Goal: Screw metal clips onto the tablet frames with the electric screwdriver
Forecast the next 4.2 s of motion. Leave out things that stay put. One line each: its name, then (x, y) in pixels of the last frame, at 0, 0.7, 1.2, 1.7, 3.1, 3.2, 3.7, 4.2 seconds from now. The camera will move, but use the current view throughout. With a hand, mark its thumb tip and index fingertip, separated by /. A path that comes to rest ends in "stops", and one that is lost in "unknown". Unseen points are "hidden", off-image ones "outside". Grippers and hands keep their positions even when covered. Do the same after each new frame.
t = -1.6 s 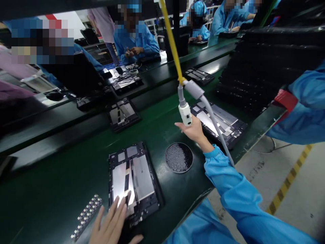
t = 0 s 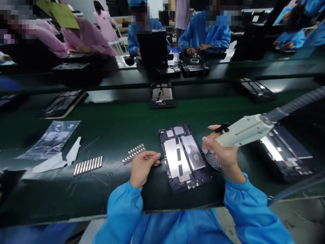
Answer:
white electric screwdriver: (243, 131) (176, 125) (168, 125) (167, 130) (230, 132) (237, 133) (167, 118) (166, 120)
left hand: (161, 154)/(158, 155) (164, 146)/(164, 148) (165, 148)/(162, 145) (143, 153)/(142, 152) unknown
right hand: (205, 138)/(212, 128) (152, 136)/(157, 126) (149, 138)/(153, 130) (148, 140)/(152, 138) (208, 135)/(213, 132) (210, 134)/(215, 131) (148, 133)/(151, 124) (147, 133)/(151, 125)

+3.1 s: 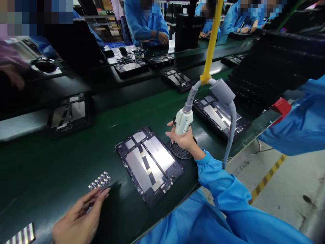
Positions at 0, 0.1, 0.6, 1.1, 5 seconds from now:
white electric screwdriver: (183, 122) (186, 121) (107, 135) (108, 137) (173, 131)
strip of small metal clips: (95, 186) (96, 186) (91, 197) stops
right hand: (166, 132)/(170, 128) (166, 132)/(170, 126) (85, 165)/(88, 150) (86, 164)/(92, 149) (158, 142)/(158, 142)

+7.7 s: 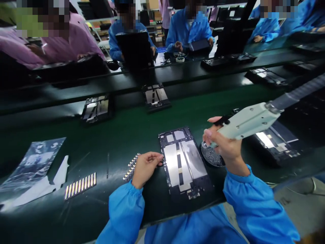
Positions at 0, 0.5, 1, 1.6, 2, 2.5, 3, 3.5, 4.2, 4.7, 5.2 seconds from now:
white electric screwdriver: (245, 123) (174, 130) (173, 128) (167, 131) (166, 137) (236, 118) (225, 118) (239, 113) (166, 131) (165, 141) (237, 117)
left hand: (164, 155)/(162, 157) (163, 153)/(163, 154) (164, 152)/(163, 155) (165, 154)/(161, 154) (163, 154)/(160, 155) (168, 151)/(162, 151) (168, 151)/(161, 151) (167, 150)/(162, 150) (161, 154)/(163, 152) (161, 153)/(162, 154) (167, 150)/(162, 151)
right hand: (206, 130)/(212, 121) (152, 143)/(155, 137) (149, 143)/(153, 133) (147, 144)/(149, 137) (146, 149)/(146, 143) (207, 125)/(214, 123) (204, 123)/(209, 120) (203, 121)/(209, 115) (147, 145)/(150, 136) (144, 152)/(149, 150) (209, 123)/(215, 121)

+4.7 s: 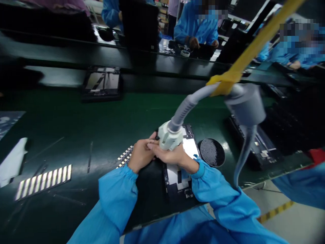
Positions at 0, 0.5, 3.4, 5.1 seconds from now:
white electric screwdriver: (170, 137) (244, 122) (170, 126) hidden
left hand: (160, 149)/(160, 150) (166, 146)/(158, 146) (178, 233)/(184, 217) unknown
right hand: (145, 147)/(150, 144) (216, 124)/(221, 123) (149, 137)/(152, 134) unknown

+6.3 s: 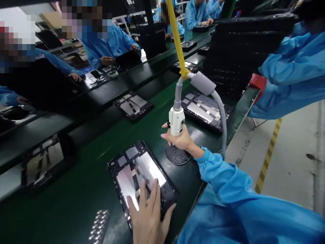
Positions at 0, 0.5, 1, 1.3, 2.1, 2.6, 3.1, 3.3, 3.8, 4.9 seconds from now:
white electric screwdriver: (176, 123) (174, 125) (176, 135) (175, 133) (179, 125) (153, 139) (124, 157) (99, 164) (99, 167) (173, 124)
black tablet frame: (141, 182) (145, 180) (150, 180) stops
strip of small metal clips: (99, 227) (99, 227) (99, 227) (101, 227) (96, 233) hidden hidden hidden hidden (116, 218)
left hand: (166, 200)/(163, 182) (165, 206)/(163, 195) outside (105, 228)/(97, 234) (95, 232)/(98, 226) (119, 191)/(120, 192) (122, 183)/(127, 182) (123, 184)/(123, 183) (124, 184)/(121, 181) (103, 228)/(103, 223)
right hand: (159, 136)/(163, 128) (158, 138)/(160, 130) (157, 141)/(166, 131) (156, 144)/(166, 131) (160, 141)/(164, 132) (130, 164)/(133, 146) (102, 188)/(103, 167) (74, 205)/(77, 182) (81, 199)/(81, 181) (152, 145)/(159, 136)

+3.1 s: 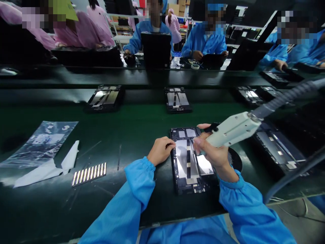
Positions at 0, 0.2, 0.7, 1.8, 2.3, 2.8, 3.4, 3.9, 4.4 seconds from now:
white electric screwdriver: (231, 131) (203, 123) (185, 124) (266, 136) (243, 139) (270, 138) (190, 124) (192, 123) (189, 127)
left hand: (175, 145)/(177, 147) (175, 146)/(175, 146) (173, 147)/(172, 144) (153, 161)/(149, 158) unknown
right hand: (194, 138)/(200, 126) (174, 134)/(179, 122) (165, 134)/(168, 124) (231, 138)/(236, 136) (223, 140)/(226, 138) (224, 137)/(230, 130) (174, 134)/(176, 127) (170, 132)/(174, 125) (168, 135)/(172, 130)

